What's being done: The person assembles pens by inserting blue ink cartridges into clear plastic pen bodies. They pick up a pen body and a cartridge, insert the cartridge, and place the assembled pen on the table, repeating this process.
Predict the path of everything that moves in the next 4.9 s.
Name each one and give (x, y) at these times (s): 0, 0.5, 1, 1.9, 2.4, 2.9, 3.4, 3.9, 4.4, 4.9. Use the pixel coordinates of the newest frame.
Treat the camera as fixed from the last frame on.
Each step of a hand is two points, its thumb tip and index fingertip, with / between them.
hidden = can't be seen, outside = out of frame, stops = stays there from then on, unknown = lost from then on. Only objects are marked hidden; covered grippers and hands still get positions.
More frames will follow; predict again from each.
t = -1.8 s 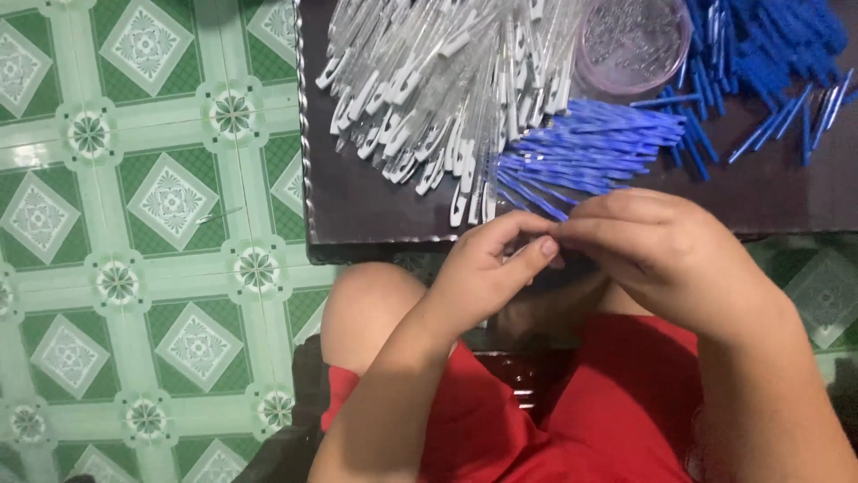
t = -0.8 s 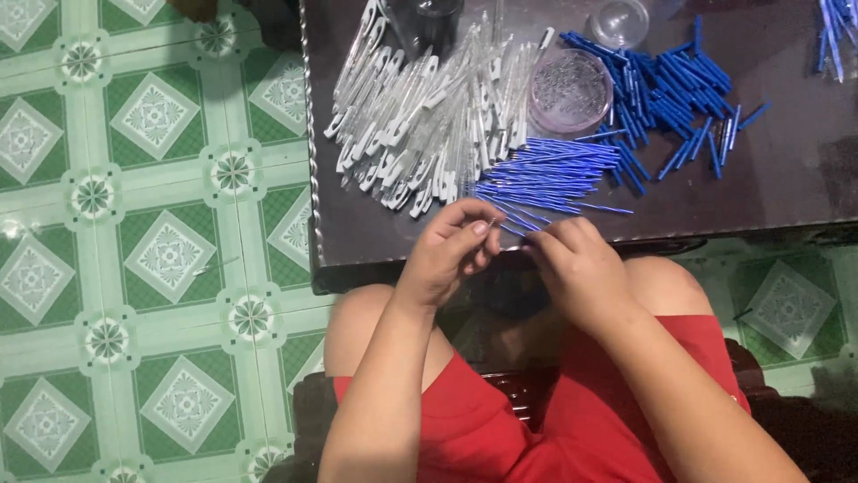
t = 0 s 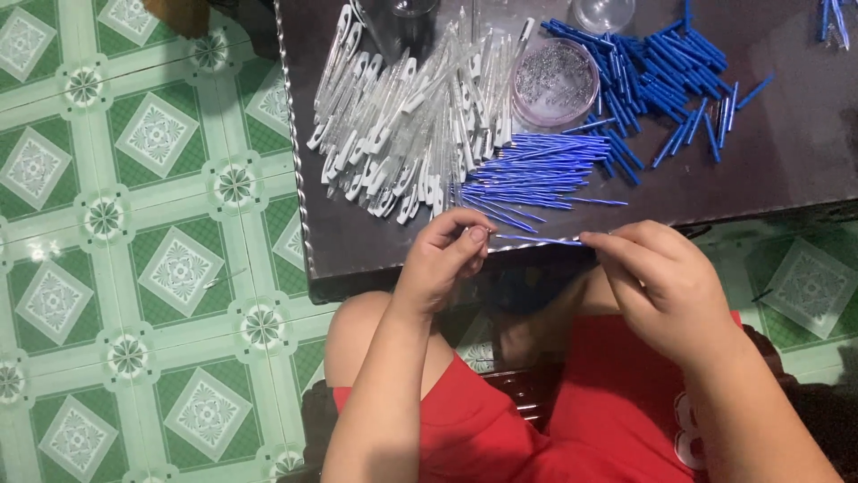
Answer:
clear pen body with white clip: (475, 237) (481, 237) (478, 240) (511, 266) (506, 260) (499, 272) (500, 272) (499, 275) (507, 296) (510, 296)
dark blue pen plunger tube: (682, 131) (682, 131) (682, 131) (682, 131) (682, 131) (669, 147) (654, 163) (553, 243) (548, 258) (549, 252)
left hand: (483, 232)/(491, 229) (489, 235)/(498, 231) (486, 235)/(492, 229) (528, 268)/(537, 263) (525, 250)/(539, 240) (527, 251)/(539, 237) (530, 257)/(541, 231) (530, 266)/(547, 242) (527, 269)/(551, 277) (529, 266)/(536, 259)
right hand: (607, 253)/(586, 237) (609, 250)/(588, 232) (610, 247)/(587, 230) (592, 234)/(571, 223) (659, 165)/(659, 160) (683, 155)/(687, 156) (654, 174)/(650, 160) (600, 254)/(567, 238) (561, 251)/(548, 226) (557, 246)/(548, 243)

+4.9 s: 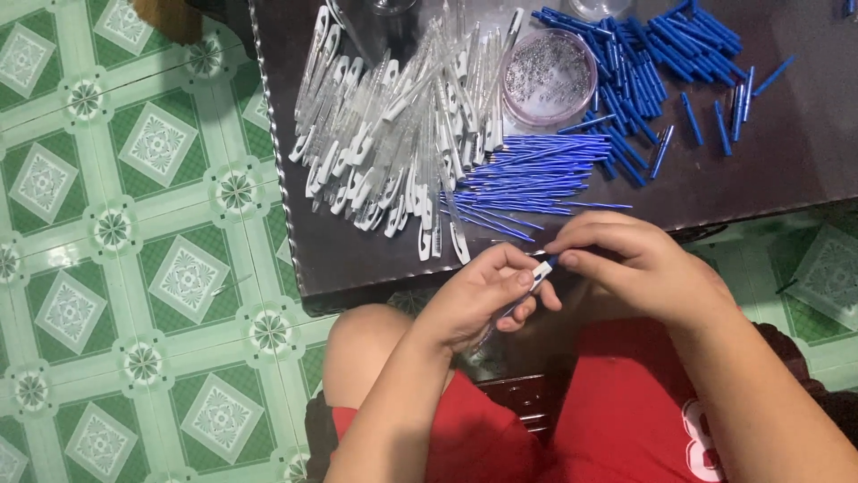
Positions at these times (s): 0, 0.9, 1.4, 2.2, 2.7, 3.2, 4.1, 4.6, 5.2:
clear pen body with white clip: (511, 307) (526, 275) (514, 290) (521, 300) (533, 292) (525, 292) (542, 255) hidden hidden
left hand: (531, 275)/(538, 267) (541, 270)/(543, 279) (525, 262)/(536, 269) (534, 283)/(538, 295) (544, 279)/(549, 295) (536, 269)/(544, 278) (529, 265)/(546, 273) (561, 304)/(572, 306) (555, 296)/(561, 308)
right hand: (560, 255)/(549, 251) (531, 241)/(552, 287) (560, 256)/(556, 216) (556, 275)/(547, 262) (551, 257)/(532, 247) (575, 259)/(568, 251) (581, 190)/(585, 188) unknown

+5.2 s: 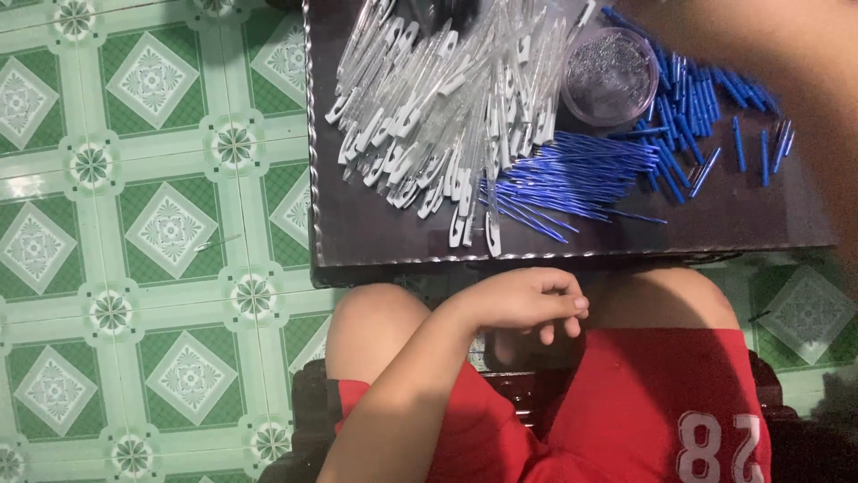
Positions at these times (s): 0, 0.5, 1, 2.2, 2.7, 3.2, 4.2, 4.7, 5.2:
clear pen body with white clip: hidden (500, 48) (575, 265) (578, 281) (569, 268) (576, 276) (588, 295) (584, 285) (583, 284)
thin blue ink cartridge: (627, 215) (627, 215) (627, 215) (627, 215) hidden hidden hidden (609, 231) (647, 222)
left hand: (582, 304)/(583, 316) (588, 295)/(581, 310) (589, 275)/(613, 259) (587, 286)/(602, 266) (581, 258)/(591, 257) (587, 271)/(600, 254) (605, 291)/(614, 291) (600, 282)/(610, 280) (597, 281)/(609, 277)
right hand: (605, 63)/(584, 36) (547, 59)/(533, 56) (599, 294)/(594, 282) (622, 100)/(617, 100) (596, 232)/(595, 216) (607, 259)/(611, 249) (610, 231)/(608, 215) (623, 240)/(617, 210) (656, 228)/(649, 216)

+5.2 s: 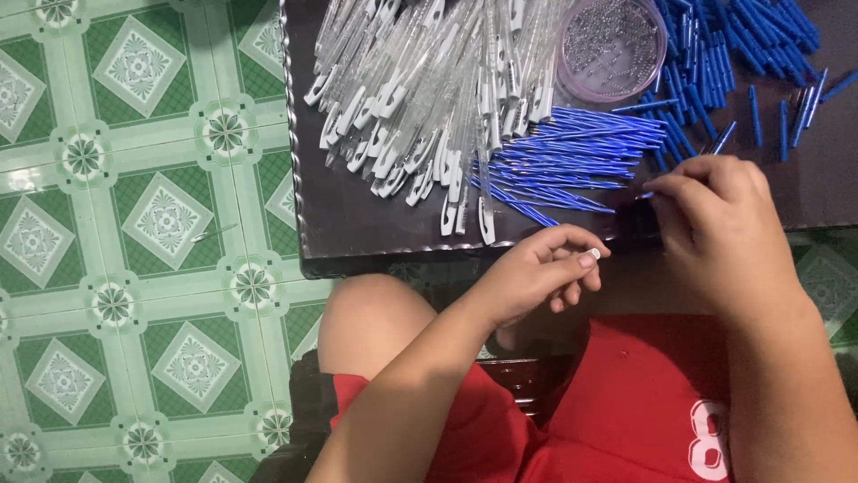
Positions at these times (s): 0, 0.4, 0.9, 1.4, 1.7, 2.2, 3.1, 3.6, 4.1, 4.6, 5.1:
clear pen body with white clip: (578, 263) (576, 261) (579, 274) (583, 281) (583, 272) (585, 269) (583, 271) (584, 273) (558, 277) (552, 296) (560, 286)
thin blue ink cartridge: (648, 196) (641, 243) (664, 263) (643, 253) (640, 241) (643, 234) (640, 235) (640, 239) hidden hidden hidden
dark blue pen plunger tube: (720, 145) (720, 145) (720, 145) (720, 145) (723, 150) (739, 183) (737, 181) (712, 191) (598, 255) (608, 258) (607, 255)
left hand: (592, 259)/(605, 255) (587, 261)/(603, 251) (594, 281)/(593, 292) (594, 280)/(596, 290) (593, 273)/(596, 280) (592, 269)/(597, 278) (590, 271)/(591, 281) (592, 273)/(591, 284) (581, 269)/(594, 237) (577, 260)/(607, 238) (574, 279)/(593, 233)
right hand: (656, 202)/(648, 189) (632, 264)/(621, 240) (621, 303)/(609, 285) (730, 145)/(733, 147) (719, 170)/(722, 186) (739, 180)/(731, 179) (731, 182)/(747, 175) (700, 198)/(738, 164) (605, 257)/(593, 253) (610, 251)/(592, 231) (594, 285)/(585, 277)

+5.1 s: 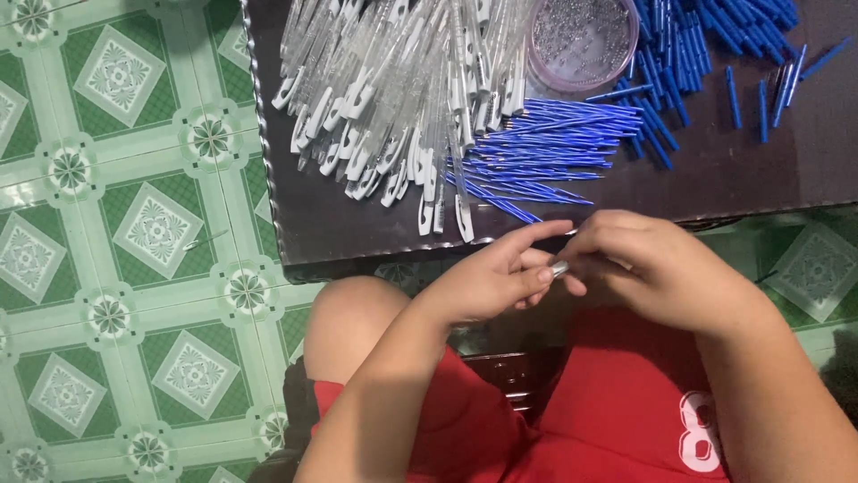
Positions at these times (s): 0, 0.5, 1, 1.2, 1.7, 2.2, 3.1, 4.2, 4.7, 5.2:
clear pen body with white clip: (540, 282) (529, 289) (548, 271) (549, 258) (534, 276) (544, 282) (539, 284) (533, 279) hidden hidden
left hand: (553, 274)/(572, 227) (554, 268)/(573, 219) (556, 275)/(566, 225) (559, 263)/(559, 238) (553, 263)/(560, 269) (558, 270)/(555, 280) (554, 262)/(568, 267) (548, 258)/(557, 259) (604, 338)/(615, 321) (577, 296)/(566, 302)
right hand: (574, 279)/(564, 272) (581, 260)/(565, 252) (560, 251)/(577, 280) (573, 236)/(579, 233) (572, 252)/(567, 242) (562, 250)/(541, 236) (591, 250)/(585, 249) (571, 243)/(570, 248) unknown

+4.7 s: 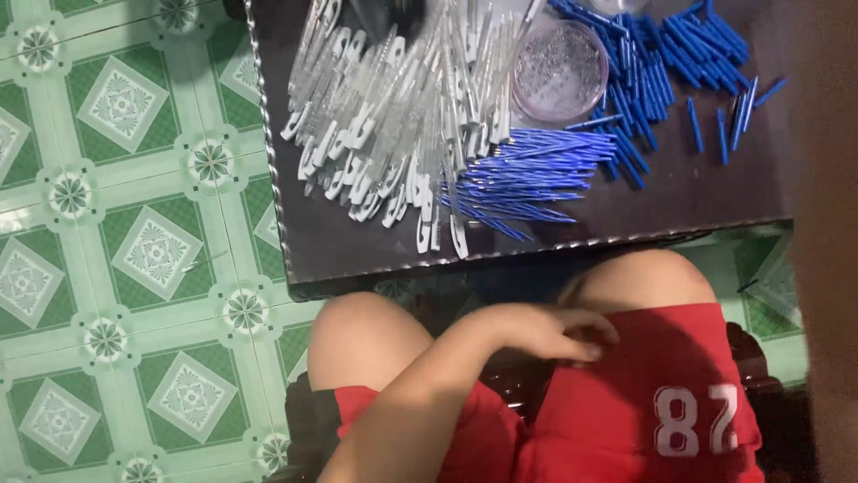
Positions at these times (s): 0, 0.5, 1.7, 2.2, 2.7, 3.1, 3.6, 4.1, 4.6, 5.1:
clear pen body with white clip: hidden hidden (532, 221) (526, 251) (538, 258) (517, 246) (504, 216) (495, 171) (471, 160) (471, 175)
small metal spring: hidden hidden hidden hidden hidden hidden hidden (530, 115) (502, 132) (501, 145)
left hand: (599, 345)/(609, 329) (573, 306)/(562, 312) (572, 268)/(587, 249) (539, 235)/(561, 249) (545, 235)/(574, 217) (527, 223)/(553, 203) (518, 188)/(522, 161) (523, 157)/(511, 131) (493, 140)/(499, 142) (488, 149)/(497, 168)

